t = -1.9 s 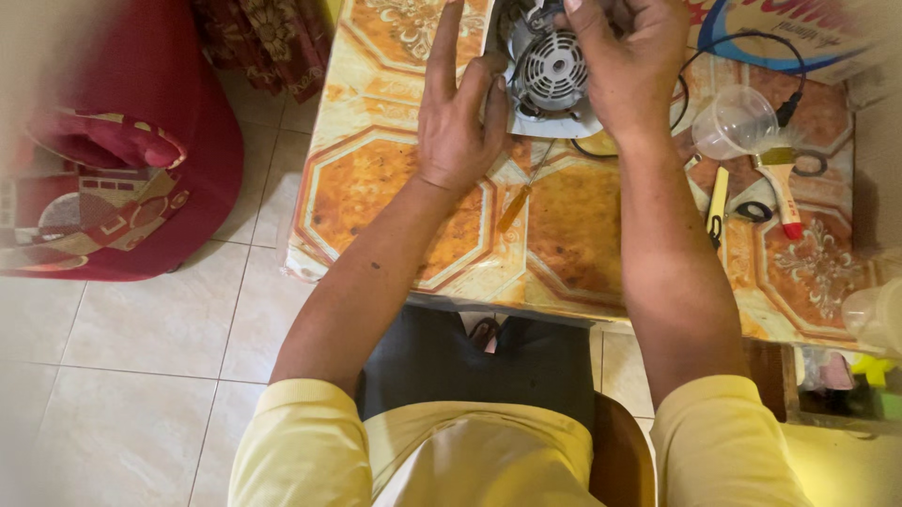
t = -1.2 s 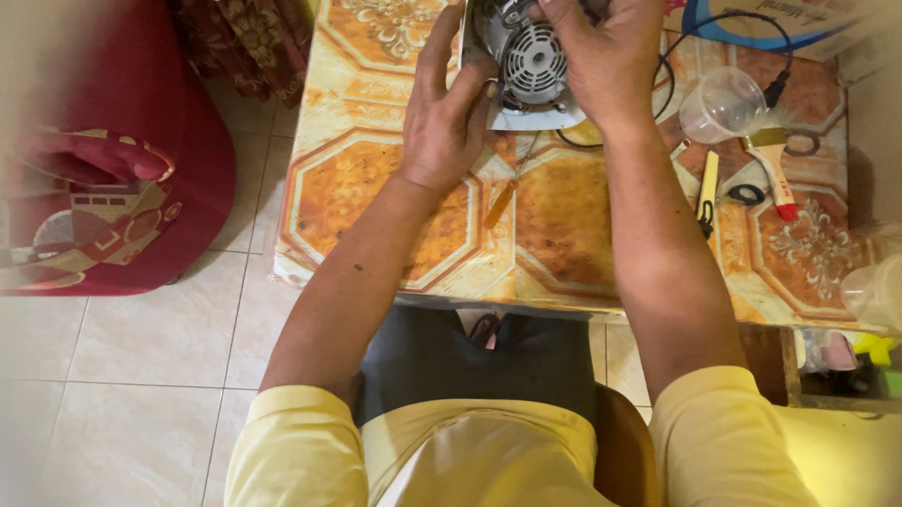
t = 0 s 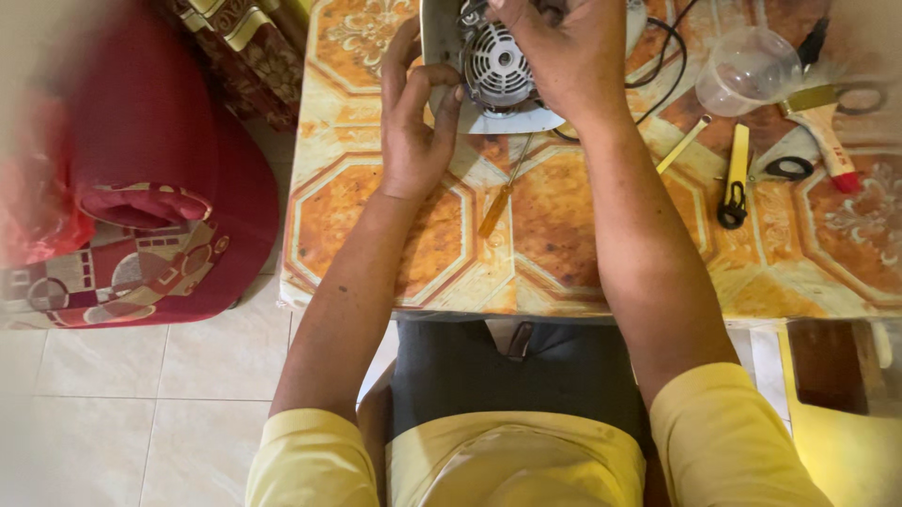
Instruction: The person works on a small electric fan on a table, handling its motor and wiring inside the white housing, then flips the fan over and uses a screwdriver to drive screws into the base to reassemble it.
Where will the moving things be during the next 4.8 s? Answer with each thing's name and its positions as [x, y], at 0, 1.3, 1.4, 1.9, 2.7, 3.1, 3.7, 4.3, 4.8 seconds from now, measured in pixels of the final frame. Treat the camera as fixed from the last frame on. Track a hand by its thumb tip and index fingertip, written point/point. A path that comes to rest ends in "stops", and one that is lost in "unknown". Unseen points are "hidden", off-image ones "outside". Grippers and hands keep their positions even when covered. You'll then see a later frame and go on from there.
white fan housing with motor: [500, 56] [468, 66] [469, 68] [480, 67] [464, 49] [458, 49] [481, 35] [470, 21] [475, 32]
left hand: [455, 92]/[454, 78] [436, 108]/[426, 94] [437, 108]/[429, 94] [438, 106]/[436, 87] [428, 96]/[427, 60] [422, 91]/[421, 49] [429, 8]/outside [430, 17]/outside [438, 41]/outside
right hand: outside [459, 1]/[475, 1] outside outside/[496, 7] outside outside outside outside outside

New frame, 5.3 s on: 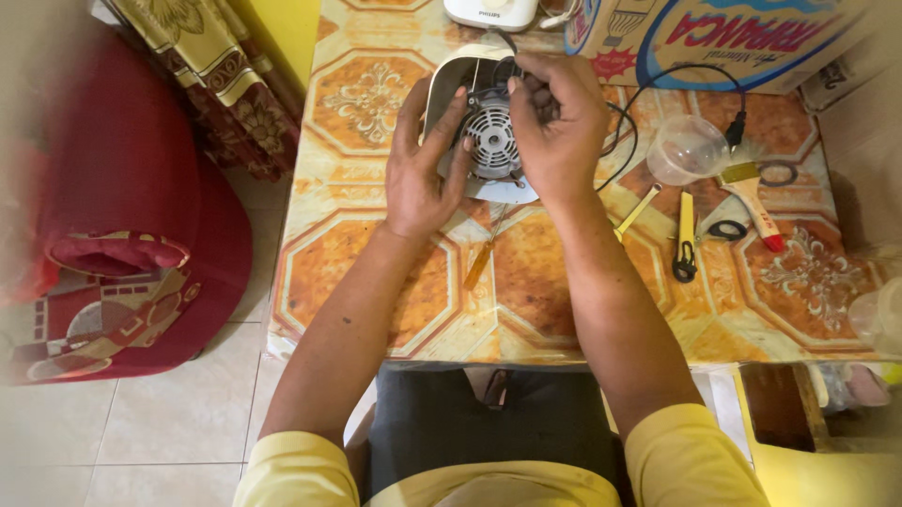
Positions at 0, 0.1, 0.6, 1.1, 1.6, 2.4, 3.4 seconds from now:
left hand: [468, 140]/[463, 94] [469, 141]/[465, 96] [464, 140]/[461, 96] [452, 138]/[457, 102] [446, 151]/[461, 109] [466, 147]/[474, 118] [476, 148]/[479, 120]
right hand: [516, 82]/[522, 59] [516, 88]/[527, 54] [509, 97]/[516, 72] [505, 100]/[516, 65] [484, 124]/[492, 71] [506, 125]/[511, 91] [517, 121]/[525, 82]

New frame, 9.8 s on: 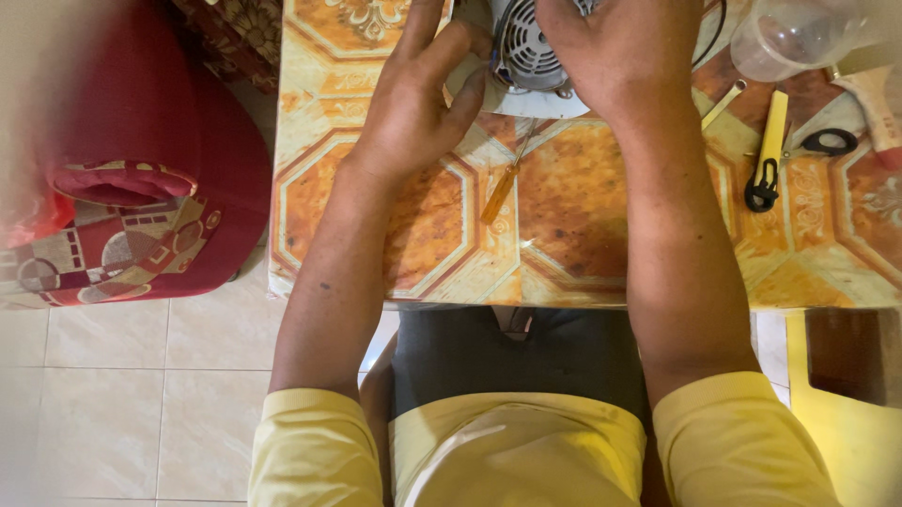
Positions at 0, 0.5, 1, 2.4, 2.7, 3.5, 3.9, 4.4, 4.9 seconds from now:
white fan housing with motor: [536, 35] [536, 42] [540, 34] outside outside [644, 43] [620, 38] [636, 43] [628, 41]
black power cord: [720, 21] [720, 21] [720, 21] outside outside outside outside outside outside
left hand: [480, 80]/[478, 53] [485, 77]/[481, 56] [486, 78]/[487, 55] [494, 40]/outside [501, 39]/outside outside outside [658, 27]/outside [639, 14]/outside

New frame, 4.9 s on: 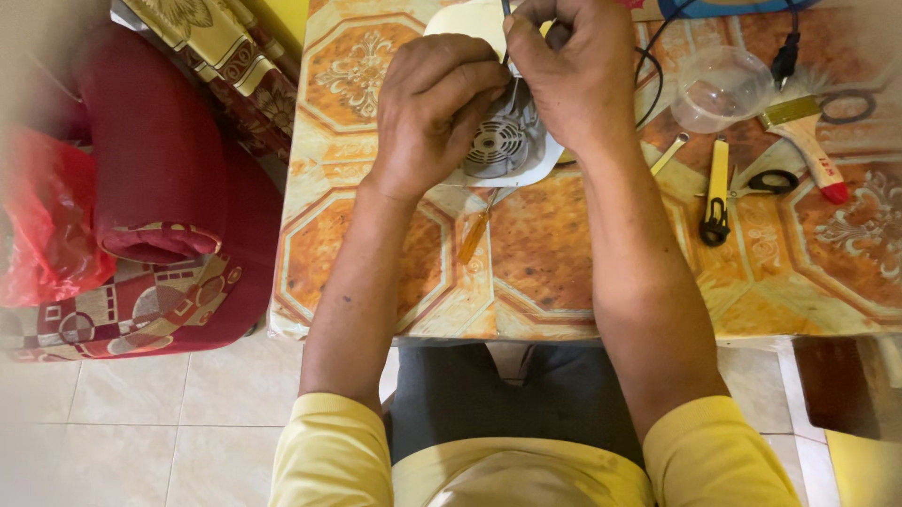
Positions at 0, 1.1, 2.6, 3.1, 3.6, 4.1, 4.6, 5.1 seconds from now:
white fan housing with motor: [500, 110] [497, 110] [477, 101] [470, 103] [461, 102] [460, 99] [461, 112] [454, 113]
black power cord: [648, 49] [646, 49] [628, 43] [627, 38] [621, 20] [632, 6] [622, 28] [611, 43]
left hand: [500, 91]/[498, 76] [484, 85]/[487, 70] [453, 97]/[456, 85] [454, 98]/[448, 83] [443, 100]/[441, 87] [453, 87]/[437, 36] [466, 100]/[440, 25] [452, 84]/[430, 19]
right hand: [515, 25]/[519, 39] [501, 32]/[504, 46] [499, 10]/[509, 25] [493, 10]/[502, 20] outside/[502, 12] outside/[495, 14] [483, 14]/[485, 16] [473, 40]/[475, 35]

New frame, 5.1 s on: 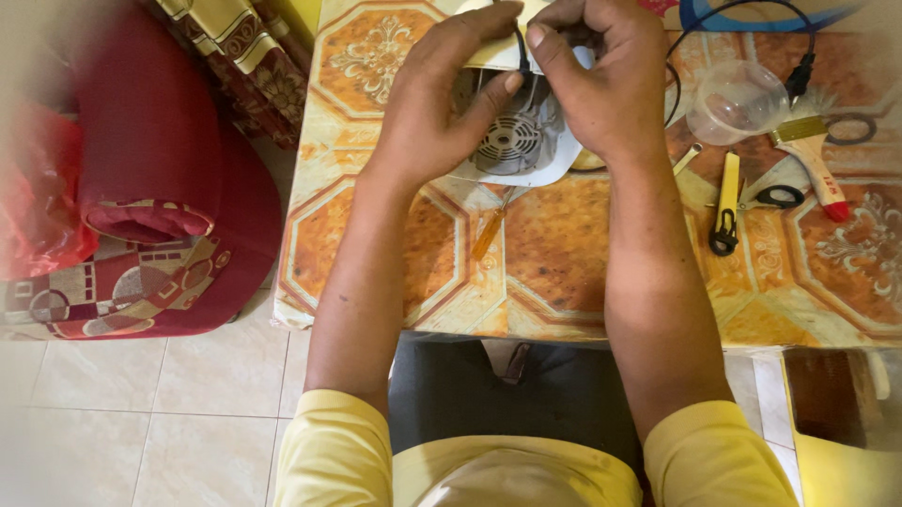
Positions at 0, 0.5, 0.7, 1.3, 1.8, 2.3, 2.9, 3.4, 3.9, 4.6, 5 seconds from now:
white fan housing with motor: [512, 110] [513, 97] [513, 90] [498, 83] [478, 144] [487, 179] [504, 159] [500, 184] [509, 201] [458, 241] [437, 214]
white vented base cover: hidden hidden hidden hidden hidden [627, 122] [641, 83] [630, 77] [782, 120] [520, 345] [578, 282]
black power cord: [669, 51] [687, 60] stops
left hand: [514, 80]/[504, 11] [483, 42]/[485, 6] [466, 51]/[468, 1] [430, 57]/outside [389, 124]/[399, 84] [398, 162]/[399, 84] [418, 143]/[426, 54] [407, 169]/[416, 79] [418, 158]/[419, 93] [369, 159]/[396, 121] [340, 154]/[367, 111]
right hand: [539, 37]/[540, 32] outside/[571, 13] outside/[576, 3] [584, 4]/[578, 24] unknown

